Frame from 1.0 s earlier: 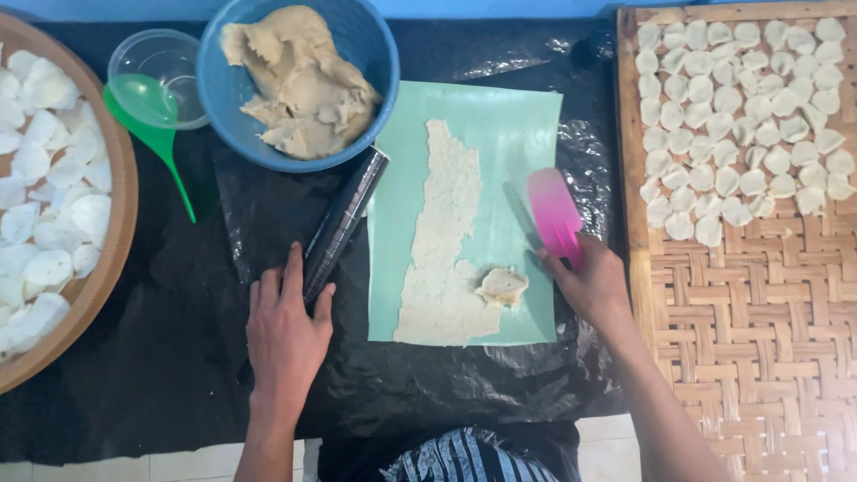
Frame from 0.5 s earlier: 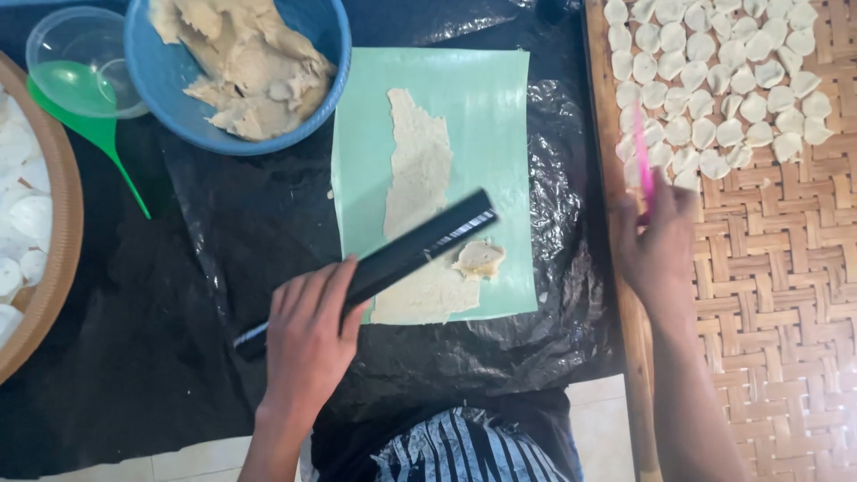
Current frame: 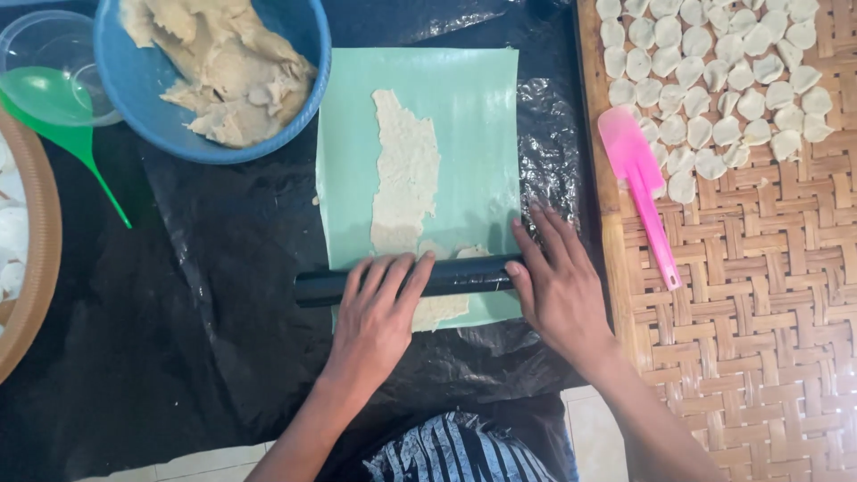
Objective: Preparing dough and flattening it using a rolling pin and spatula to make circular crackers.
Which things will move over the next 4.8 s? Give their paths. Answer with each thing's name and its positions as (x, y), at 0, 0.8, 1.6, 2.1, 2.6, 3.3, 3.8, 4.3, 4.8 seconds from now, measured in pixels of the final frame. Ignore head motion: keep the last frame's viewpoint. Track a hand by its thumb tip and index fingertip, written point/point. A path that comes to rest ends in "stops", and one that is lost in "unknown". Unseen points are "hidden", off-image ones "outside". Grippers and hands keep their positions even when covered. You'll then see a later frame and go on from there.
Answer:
black rolling pin: (431, 278) (431, 247) (421, 256) (428, 235) (421, 190) (430, 236) (422, 164) (433, 199) (443, 247)
left hand: (404, 298)/(428, 254) (449, 218)/(420, 159) (438, 283)/(431, 234) (444, 223)/(430, 169) (447, 168)/(432, 146) (452, 258)/(440, 208) (454, 121)/(422, 70) (454, 223)/(449, 178) (443, 230)/(408, 174)
right hand: (511, 263)/(521, 219) (512, 177)/(542, 134) (516, 248)/(525, 216) (500, 213)/(520, 165) (526, 88)/(553, 58) (502, 238)/(514, 199) (502, 101)/(532, 64) (535, 119)/(537, 134) (504, 207)/(525, 153)

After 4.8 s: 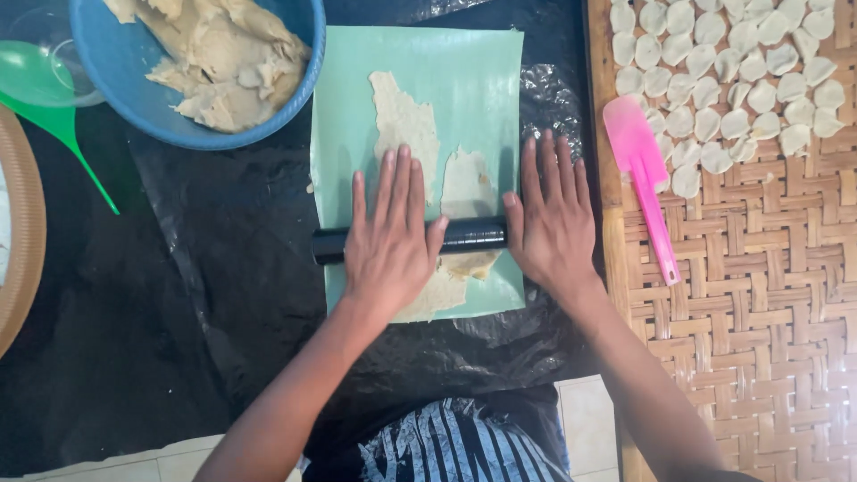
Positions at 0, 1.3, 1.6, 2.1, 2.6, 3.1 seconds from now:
black rolling pin: (445, 237) (447, 169) (451, 148) (456, 220) (455, 257) (469, 261)
left hand: (445, 220)/(410, 160) (463, 151)/(432, 86) (458, 177)/(449, 126) (456, 243)/(451, 201) (446, 251)/(418, 192) (436, 280)/(445, 244)
right hand: (509, 196)/(533, 140) (516, 133)/(534, 86) (547, 79)/(560, 55) (510, 156)/(529, 137) (511, 238)/(534, 184) (531, 269)/(546, 221)

